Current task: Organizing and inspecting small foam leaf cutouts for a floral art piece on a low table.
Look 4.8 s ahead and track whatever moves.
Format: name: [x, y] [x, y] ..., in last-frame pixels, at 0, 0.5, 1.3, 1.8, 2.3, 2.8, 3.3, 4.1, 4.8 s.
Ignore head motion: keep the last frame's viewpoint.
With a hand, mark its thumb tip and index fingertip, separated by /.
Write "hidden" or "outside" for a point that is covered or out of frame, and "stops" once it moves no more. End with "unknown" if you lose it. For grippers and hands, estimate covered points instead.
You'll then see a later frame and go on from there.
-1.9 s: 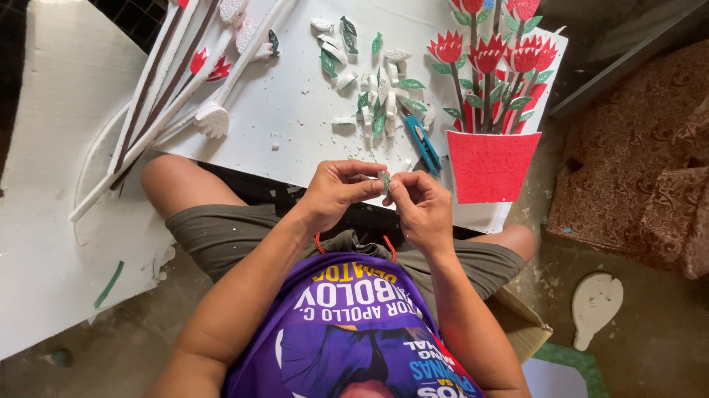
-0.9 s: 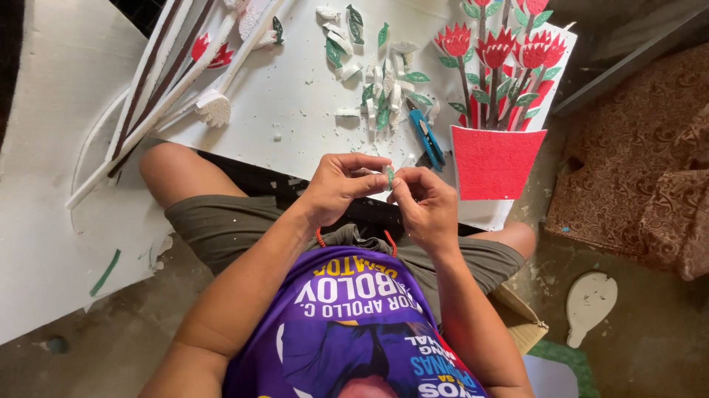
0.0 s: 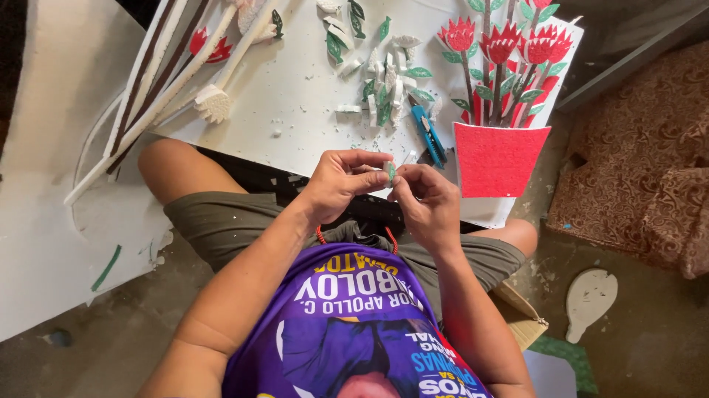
small green foam leaf: [391, 172] [384, 173] [382, 183] [382, 184] [384, 185] [384, 182] [386, 181] [370, 175] [373, 174]
left hand: [388, 176]/[390, 156] [382, 171]/[387, 147] [382, 179]/[387, 165] [383, 179]/[387, 166] [384, 181]/[387, 167] [384, 177]/[387, 163] [385, 176]/[388, 163] [375, 175]/[374, 158] [370, 178]/[371, 154]

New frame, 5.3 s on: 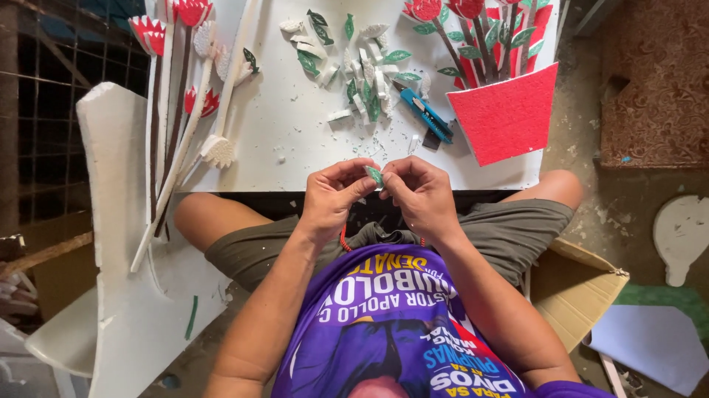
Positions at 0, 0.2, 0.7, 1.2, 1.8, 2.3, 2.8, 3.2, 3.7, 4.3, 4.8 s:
small green foam leaf: [374, 176] [375, 176] [378, 177] [380, 177] [381, 176] [383, 175] [383, 174] [384, 173] stops
left hand: [378, 180]/[372, 158] [381, 181]/[374, 160] [380, 183]/[375, 164] [382, 182]/[378, 163] [384, 181]/[380, 162] [385, 180]/[381, 161] [386, 180]/[382, 160] [388, 178]/[382, 159] [386, 177]/[382, 158] [392, 177]/[386, 157] [394, 176]/[387, 157]
right hand: [385, 175]/[381, 177] [385, 176]/[382, 178] [385, 178]/[384, 184] [388, 179]/[386, 185] [388, 178]/[387, 186] [394, 174]/[392, 180] [394, 176]/[393, 183] [395, 175]/[394, 182] [395, 171]/[392, 178] [397, 173]/[396, 179] [399, 172]/[398, 179]

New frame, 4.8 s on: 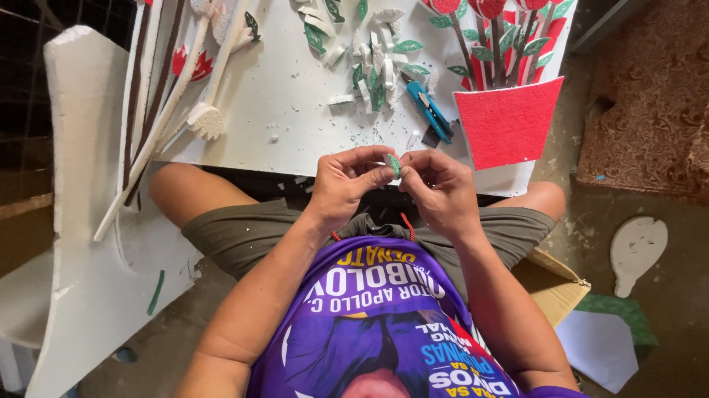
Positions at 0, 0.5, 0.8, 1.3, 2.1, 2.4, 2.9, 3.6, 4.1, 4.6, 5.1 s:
small green foam leaf: [393, 165] [392, 166] [392, 166] [386, 153] [374, 114] stops
left hand: [397, 170]/[392, 150] [393, 172]/[391, 151] [393, 173]/[390, 149] [388, 157]/[386, 135] [370, 113]/[371, 103] [378, 125]/[373, 101] [360, 118]/[365, 106] [367, 111]/[366, 102] [370, 114]/[366, 107] [365, 112]/[365, 109] [364, 112]/[364, 109]
right hand: [403, 167]/[401, 175] [404, 164]/[400, 171] [400, 167]/[398, 174] [404, 154]/[398, 157] [382, 114]/[382, 117] [380, 106]/[378, 110] [373, 111]/[372, 116] [386, 106]/[384, 111] [375, 111]/[375, 115] stops

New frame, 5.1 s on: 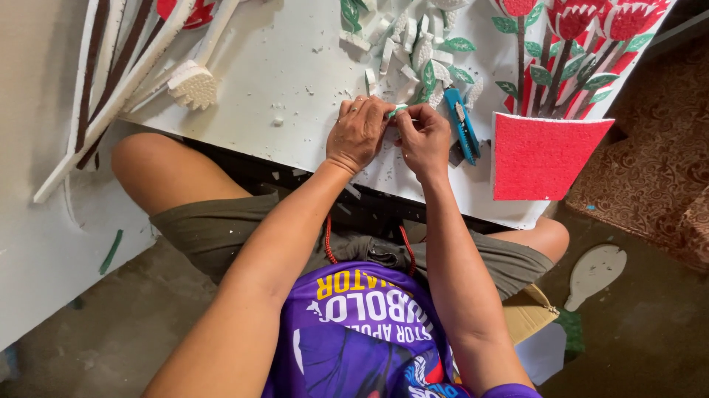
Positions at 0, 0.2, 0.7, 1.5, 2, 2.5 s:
right hand: [402, 114]/[397, 119] [401, 114]/[397, 119] [402, 113]/[397, 118] [402, 112]/[398, 117] [414, 131]/[414, 134] [413, 133]/[410, 138]

